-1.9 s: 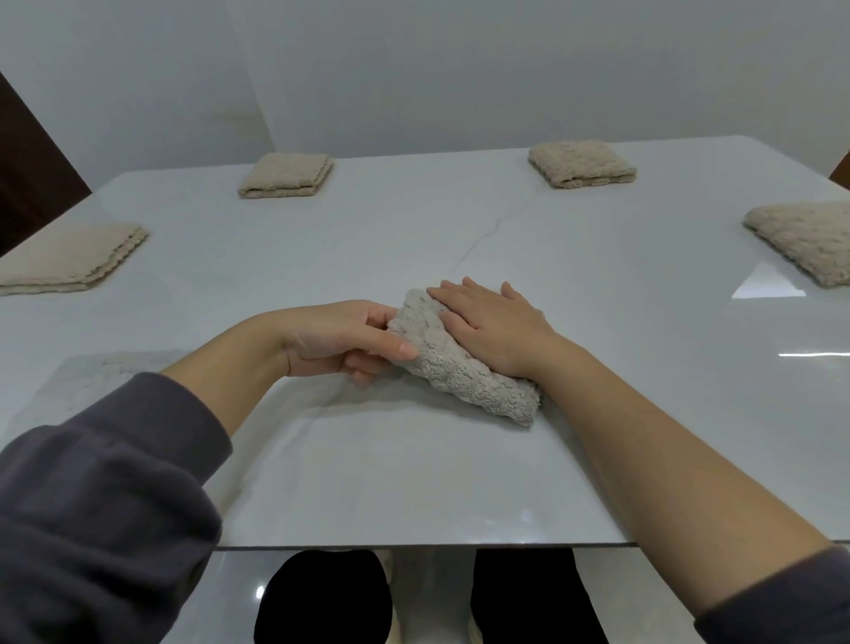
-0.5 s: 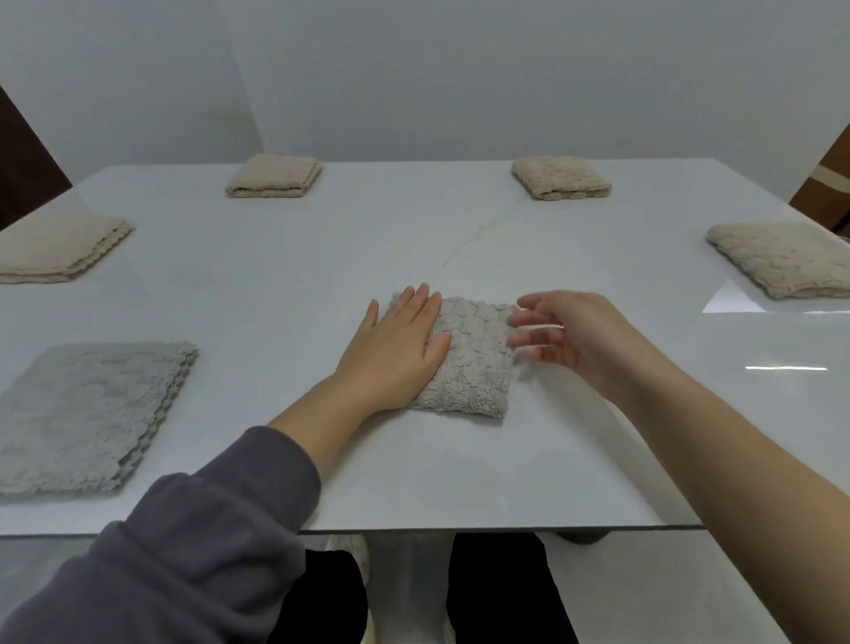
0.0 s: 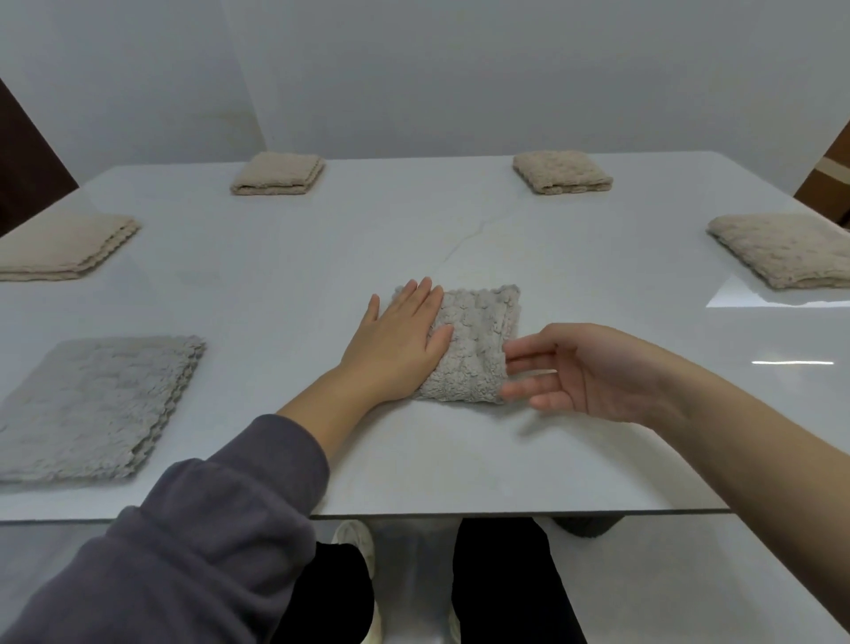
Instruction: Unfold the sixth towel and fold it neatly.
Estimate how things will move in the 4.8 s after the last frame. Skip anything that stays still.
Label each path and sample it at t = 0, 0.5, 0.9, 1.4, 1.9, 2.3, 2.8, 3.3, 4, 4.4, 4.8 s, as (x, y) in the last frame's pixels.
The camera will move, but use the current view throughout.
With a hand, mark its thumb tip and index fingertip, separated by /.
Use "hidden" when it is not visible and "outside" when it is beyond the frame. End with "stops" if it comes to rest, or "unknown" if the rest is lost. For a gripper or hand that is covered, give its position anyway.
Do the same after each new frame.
gray textured towel: (456, 343) (453, 343) (454, 347) (451, 346) (450, 347) (448, 348) (458, 385) (531, 386) (630, 401) (626, 400) (636, 408)
left hand: (445, 322)/(437, 283) (437, 323)/(439, 285) (445, 324)/(439, 286) (425, 302)/(405, 254) (425, 332)/(401, 290) (428, 330)/(391, 291) (431, 365)/(394, 320) (511, 374)/(495, 319) (613, 391)/(592, 326) (605, 392)/(572, 331) (362, 368)/(348, 317)
right hand: (516, 349)/(493, 358) (477, 370)/(469, 367) (493, 373)/(470, 365) (478, 287)/(469, 250) (444, 332)/(446, 288) (444, 329)/(447, 288) (451, 328)/(455, 288) (531, 353)/(535, 309) (628, 370)/(632, 325) (624, 366)/(627, 320) (428, 364)/(426, 308)

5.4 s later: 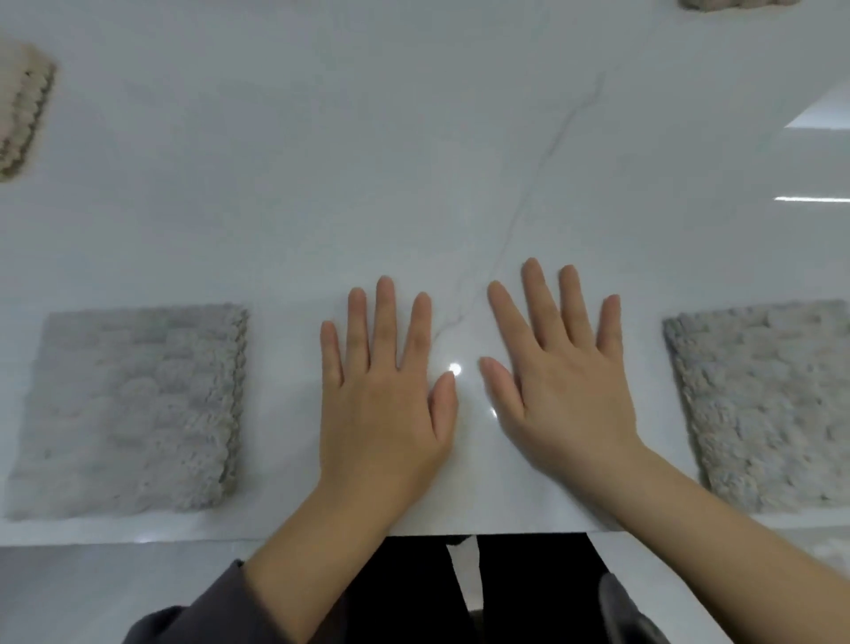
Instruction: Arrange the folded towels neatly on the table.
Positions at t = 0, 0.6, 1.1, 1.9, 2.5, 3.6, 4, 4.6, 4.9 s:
left hand: (440, 372)/(412, 299) (367, 363)/(338, 283) outside (104, 401)/(110, 321) (35, 331)/(68, 240) (71, 318)/(128, 246) (122, 410)/(137, 330) (108, 416)/(125, 336) (111, 427)/(119, 330)
right hand: (490, 353)/(504, 286) (455, 358)/(469, 292) (178, 401)/(216, 322) (148, 396)/(184, 323) (114, 508)/(71, 439) (116, 476)/(74, 408) (145, 403)/(183, 326) (150, 416)/(191, 335) (202, 431)/(243, 347)

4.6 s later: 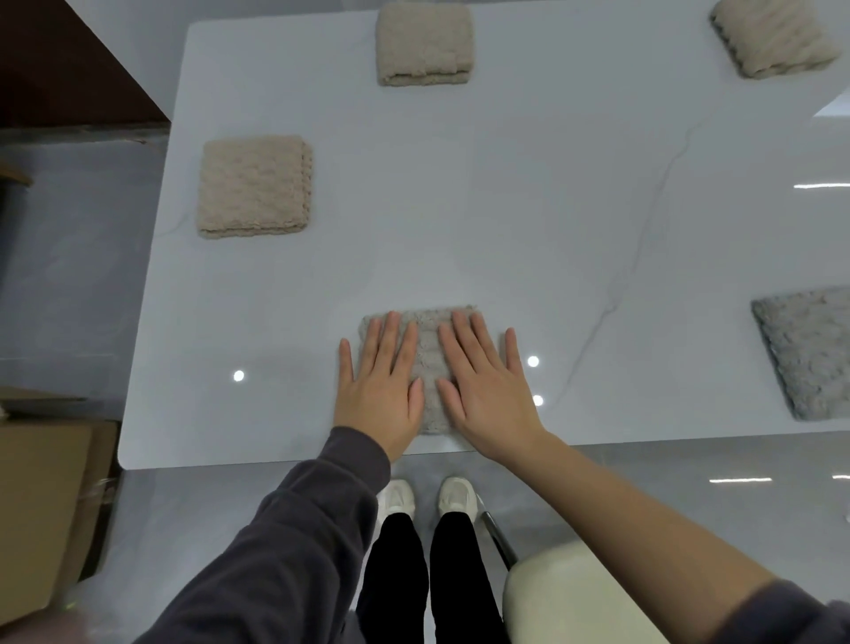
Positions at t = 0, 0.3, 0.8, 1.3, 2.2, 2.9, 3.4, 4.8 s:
left hand: (414, 377)/(405, 329) (431, 381)/(420, 325) (484, 384)/(494, 312) (597, 395)/(615, 312) (770, 358)/(747, 280) outside/(793, 320) (828, 349)/(777, 312) outside
right hand: (444, 375)/(449, 327) (482, 382)/(489, 332) (565, 377)/(578, 326) (644, 367)/(640, 318) outside/(815, 293) outside outside/(826, 284) outside

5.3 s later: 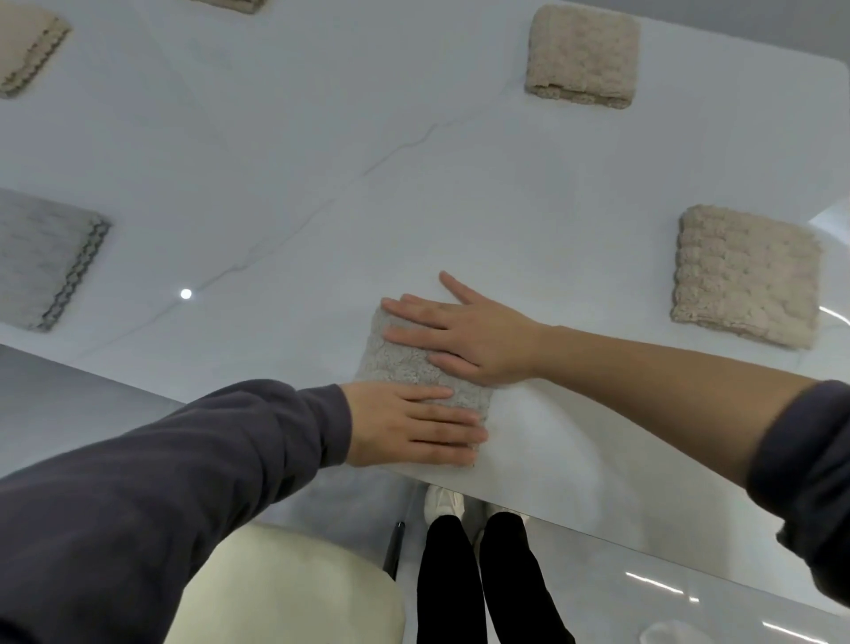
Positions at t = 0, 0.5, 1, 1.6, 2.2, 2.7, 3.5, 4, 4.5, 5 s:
beige textured towel: (746, 275) (746, 275) (746, 275) (746, 275) (746, 275) (746, 275) (734, 274) (749, 247) (750, 260) (787, 252)
left hand: (425, 434)/(471, 438) (383, 392)/(404, 344) (414, 386)/(414, 331) (563, 420)/(543, 370) (793, 424)/(745, 370) (778, 310)/(708, 284) (694, 301)/(691, 310) (772, 290)/(817, 308) (750, 308)/(752, 321) (788, 270)/(719, 260)
right hand: (427, 348)/(389, 324) (454, 358)/(456, 300) (432, 388)/(447, 335) (631, 387)/(607, 332) outside/(806, 308) (833, 243)/(797, 199) (747, 207)/(698, 182) (752, 179)/(719, 150) (740, 202)/(705, 171) (789, 224)/(731, 206)

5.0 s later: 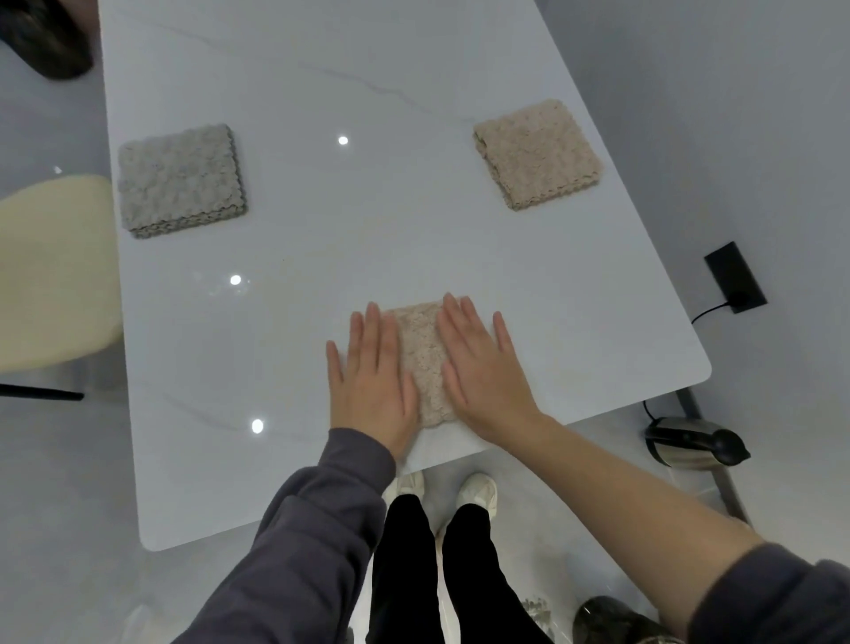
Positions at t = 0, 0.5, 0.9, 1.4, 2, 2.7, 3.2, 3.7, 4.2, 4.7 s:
left hand: (401, 370)/(385, 320) (393, 367)/(364, 322) (401, 367)/(378, 322) (419, 329)/(449, 294) (433, 334)/(464, 311) (408, 361)/(391, 317) (444, 342)/(420, 289) (588, 284)/(558, 239) (682, 241)/(638, 215) (653, 173)/(595, 164)
right hand: (449, 356)/(443, 309) (453, 350)/(458, 302) (440, 356)/(444, 311) (438, 415)/(395, 424) (421, 401)/(382, 393) (438, 352)/(436, 311) (511, 332)/(515, 286) (643, 272)/(634, 234) (734, 212)/(707, 185) (676, 142)/(648, 123)

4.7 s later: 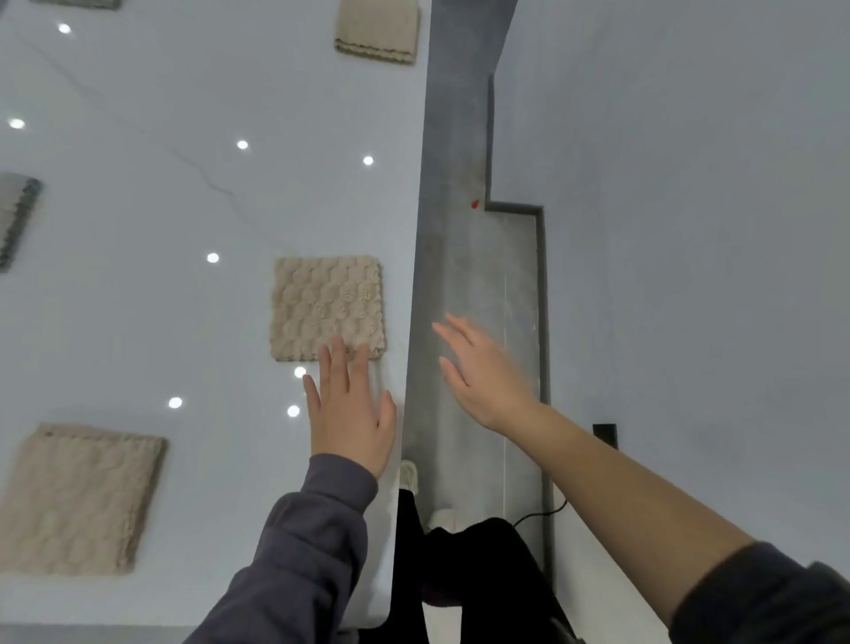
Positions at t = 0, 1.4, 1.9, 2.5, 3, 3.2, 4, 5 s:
beige textured towel: (327, 307) (361, 283) (340, 276) (338, 259) (335, 265) (335, 265) (352, 257) (347, 265)
left hand: (380, 388)/(356, 347) (338, 269)/(328, 250) (363, 297)/(315, 287) (355, 270)/(308, 269) (347, 280)/(302, 280) (342, 272)/(296, 275) (326, 249)/(313, 220) (338, 259)/(307, 235)
right hand: (444, 354)/(437, 319) (376, 252)/(362, 236) (363, 245)/(336, 224) (350, 239)/(315, 223) (345, 244)/(312, 231) (347, 234)/(314, 217) (356, 252)/(357, 218) (350, 249)/(332, 226)

